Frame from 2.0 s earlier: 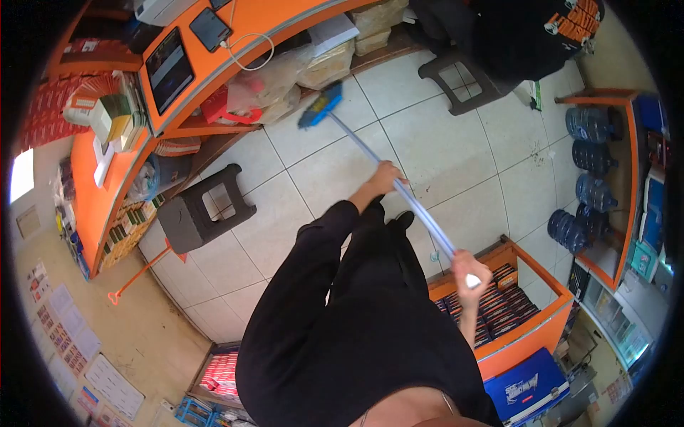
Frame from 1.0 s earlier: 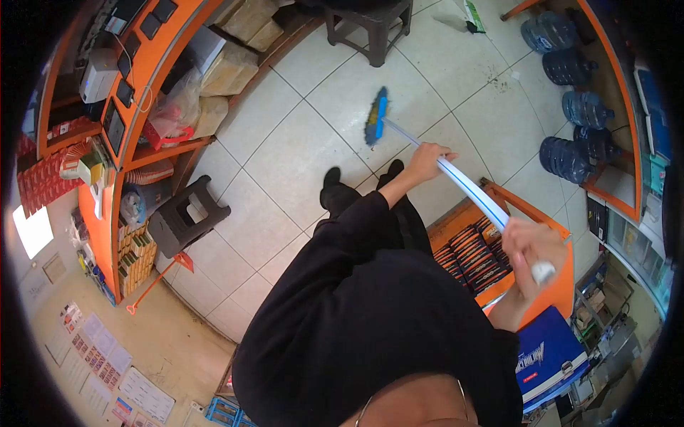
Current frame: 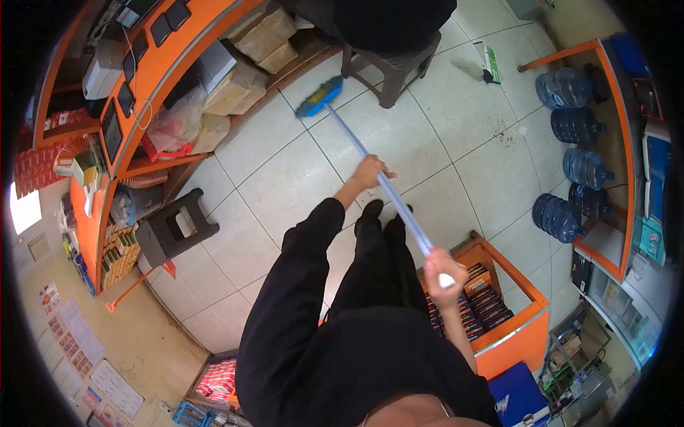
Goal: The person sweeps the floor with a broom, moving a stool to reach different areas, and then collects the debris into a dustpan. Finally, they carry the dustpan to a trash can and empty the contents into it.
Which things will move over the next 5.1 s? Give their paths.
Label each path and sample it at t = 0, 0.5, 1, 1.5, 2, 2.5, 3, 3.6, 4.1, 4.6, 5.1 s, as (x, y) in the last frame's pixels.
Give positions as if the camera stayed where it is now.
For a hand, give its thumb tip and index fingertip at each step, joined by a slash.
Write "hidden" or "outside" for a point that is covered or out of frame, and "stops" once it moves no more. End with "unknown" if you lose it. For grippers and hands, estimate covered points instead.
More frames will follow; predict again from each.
blue broom with long handle: (366, 155) (421, 216) (572, 233) (544, 236) (505, 227) (446, 240) (572, 220) (437, 315) (510, 305) (460, 295) (534, 235)
left hand: (395, 176)/(381, 175) (405, 205)/(408, 196) (536, 200)/(535, 192) (501, 206)/(491, 209) (495, 204)/(489, 208) (435, 213)/(428, 218) (562, 190)/(554, 192) (427, 284)/(423, 288) (515, 268)/(505, 270) (455, 259)/(452, 261) (516, 210)/(508, 217)
right hand: (432, 260)/(432, 267) (497, 285)/(497, 287) (613, 276)/(611, 279) (603, 269)/(599, 270) (581, 274)/(585, 274) (527, 261)/(530, 258) (626, 282)/(630, 282) (495, 326)/(499, 320) (577, 355)/(584, 348) (527, 315)/(528, 314) (609, 238)/(603, 234)

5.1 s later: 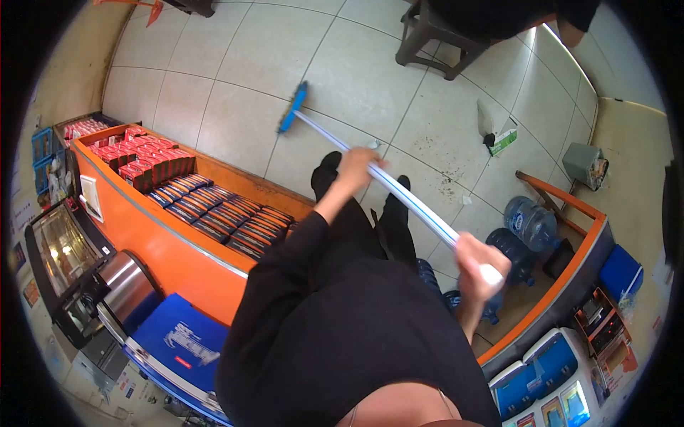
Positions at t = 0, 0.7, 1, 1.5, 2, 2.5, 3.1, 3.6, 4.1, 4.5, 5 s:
blue broom with long handle: (376, 172) (485, 247) (353, 216) (427, 261) (458, 270) (527, 295) (500, 286) (274, 313) (143, 213) (76, 180) (65, 168)
left hand: (387, 162)/(374, 162) (484, 230)/(469, 229) (359, 196)/(348, 197) (436, 242)/(419, 244) (450, 243)/(442, 242) (523, 271)/(515, 267) (506, 285)/(503, 284) (272, 295)/(295, 290) (132, 201)/(141, 197) (71, 167)/(78, 167) (61, 163)/(67, 158)
right hand: (466, 259)/(461, 250) (558, 340)/(557, 337) (416, 264)/(423, 265) (486, 325)/(493, 331) (514, 320)/(515, 320) (555, 359)/(556, 358) (574, 364)/(586, 354) (387, 378)/(384, 363) (222, 392)/(221, 382) (93, 196)/(96, 199) (78, 82)/(74, 87)

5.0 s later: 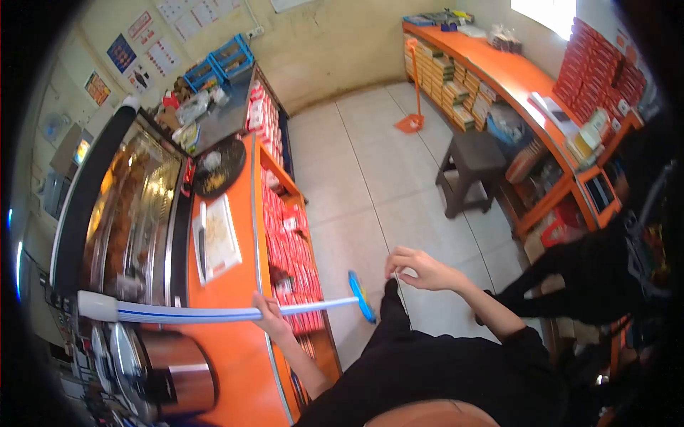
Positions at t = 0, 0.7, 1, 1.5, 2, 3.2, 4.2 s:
blue broom with long handle: (256, 314) (292, 128) (324, 113) (335, 116) (369, 197) outside hidden
orange long-handled dustpan: (416, 101) (416, 101) (416, 101) (411, 104) (369, 138) outside outside
left hand: (253, 288)/(269, 301) (287, 118)/(294, 126) (280, 104)/(285, 110) (288, 104)/(283, 115) (349, 237)/(342, 246) unknown
right hand: (402, 271)/(392, 269) (385, 22)/(381, 14) (411, 45)/(405, 36) (399, 56)/(399, 55) (376, 88)/(374, 88) outside unknown

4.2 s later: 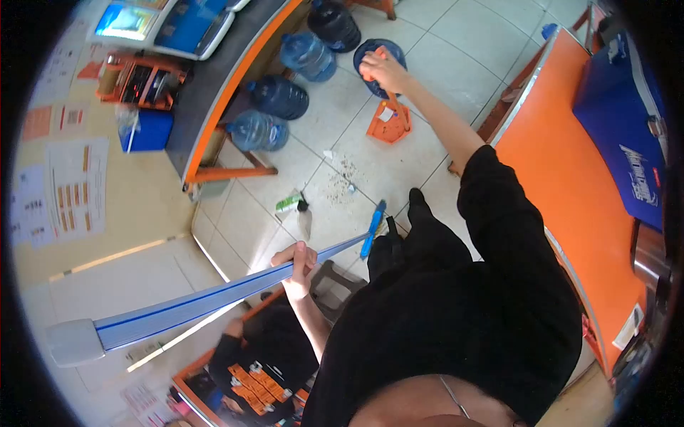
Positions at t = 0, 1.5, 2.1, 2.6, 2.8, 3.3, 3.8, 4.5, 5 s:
blue broom with long handle: (280, 273) (498, 336) (459, 336) (471, 298) (452, 278) (354, 232) (371, 210) (374, 182) (394, 140)
left hand: (298, 241)/(308, 263) (486, 322)/(489, 318) (433, 320)/(441, 310) (461, 271)/(466, 271) (444, 248)/(450, 249) (349, 209)/(362, 207) (370, 188)/(383, 187) (380, 171)/(389, 179) (380, 138)/(391, 144)
right hand: (380, 75)/(364, 69) (467, 349)/(464, 349) (410, 401)/(405, 389) (443, 325)/(437, 324) (422, 301)/(413, 299) (260, 209)/(256, 201) (316, 194)/(307, 183) (366, 127)/(357, 119) (363, 70)/(341, 72)

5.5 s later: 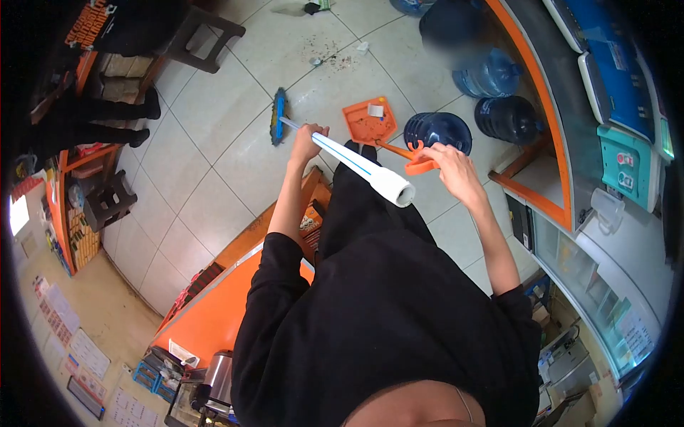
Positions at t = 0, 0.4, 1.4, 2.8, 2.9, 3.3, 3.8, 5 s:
blue broom with long handle: (321, 140) (320, 136) (326, 139) (426, 165) (406, 142) (304, 18) (325, 11) (320, 17)
orange long-handled dustpan: (379, 135) (392, 122) (400, 126) stops
flattened green and white carton: (324, 4) (324, 4) (324, 4) (324, 4) (324, 4) (324, 4) outside (339, 17)
clear plastic bag with black end: (299, 9) (299, 9) (299, 9) (299, 9) (299, 9) (299, 9) outside (311, 13)
left hand: (329, 128)/(323, 135) (330, 125)/(323, 132) (333, 129)/(328, 134) (427, 165)/(419, 165) (404, 150)/(401, 146) (306, 34)/(307, 33) (332, 38)/(336, 35) (329, 45)/(329, 41)
right hand: (444, 164)/(426, 153) (452, 135)/(448, 137) (399, 186)/(397, 134) (499, 281)/(510, 283) (487, 278)/(498, 271) (314, 51)/(323, 51) (322, 15)/(327, 14) (324, 34)/(329, 49)

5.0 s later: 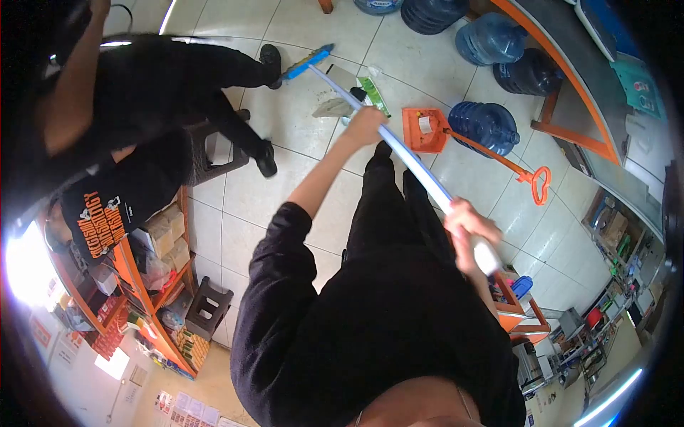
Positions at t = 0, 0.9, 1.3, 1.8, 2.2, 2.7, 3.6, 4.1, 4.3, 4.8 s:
blue broom with long handle: (384, 132) (452, 185) (499, 201) (520, 216) (461, 167) (503, 209) (500, 241) (406, 240) (364, 233) (330, 233)
orange long-handled dustpan: (445, 132) (445, 132) (445, 132) (445, 132) (445, 132) (445, 132) (451, 137) (431, 134) (405, 111) (371, 98)
flattened green and white carton: (373, 95) (410, 121) (441, 135) (453, 134) (453, 134) (453, 134) (462, 146) (443, 136) (408, 108) (370, 97)
clear plastic bag with black end: (342, 102) (407, 133) (444, 165) (461, 163) (461, 163) (461, 163) (467, 181) (439, 171) (396, 138) (353, 119)
left hand: (384, 131)/(381, 126) (448, 170)/(441, 172) (488, 177)/(482, 180) (507, 196)/(506, 195) (446, 156)/(445, 153) (488, 193)/(485, 194) (503, 239)/(500, 236) (414, 237)/(408, 236) (373, 231)/(371, 228) (340, 230)/(339, 227)
right hand: (458, 226)/(462, 231) (511, 270)/(525, 275) (545, 294)/(559, 295) (577, 322)/(584, 320) (512, 232)/(519, 242) (551, 279)/(561, 287) (535, 176)/(544, 158) (525, 229)/(529, 215) (493, 207)/(499, 194) (408, 125)/(409, 120)

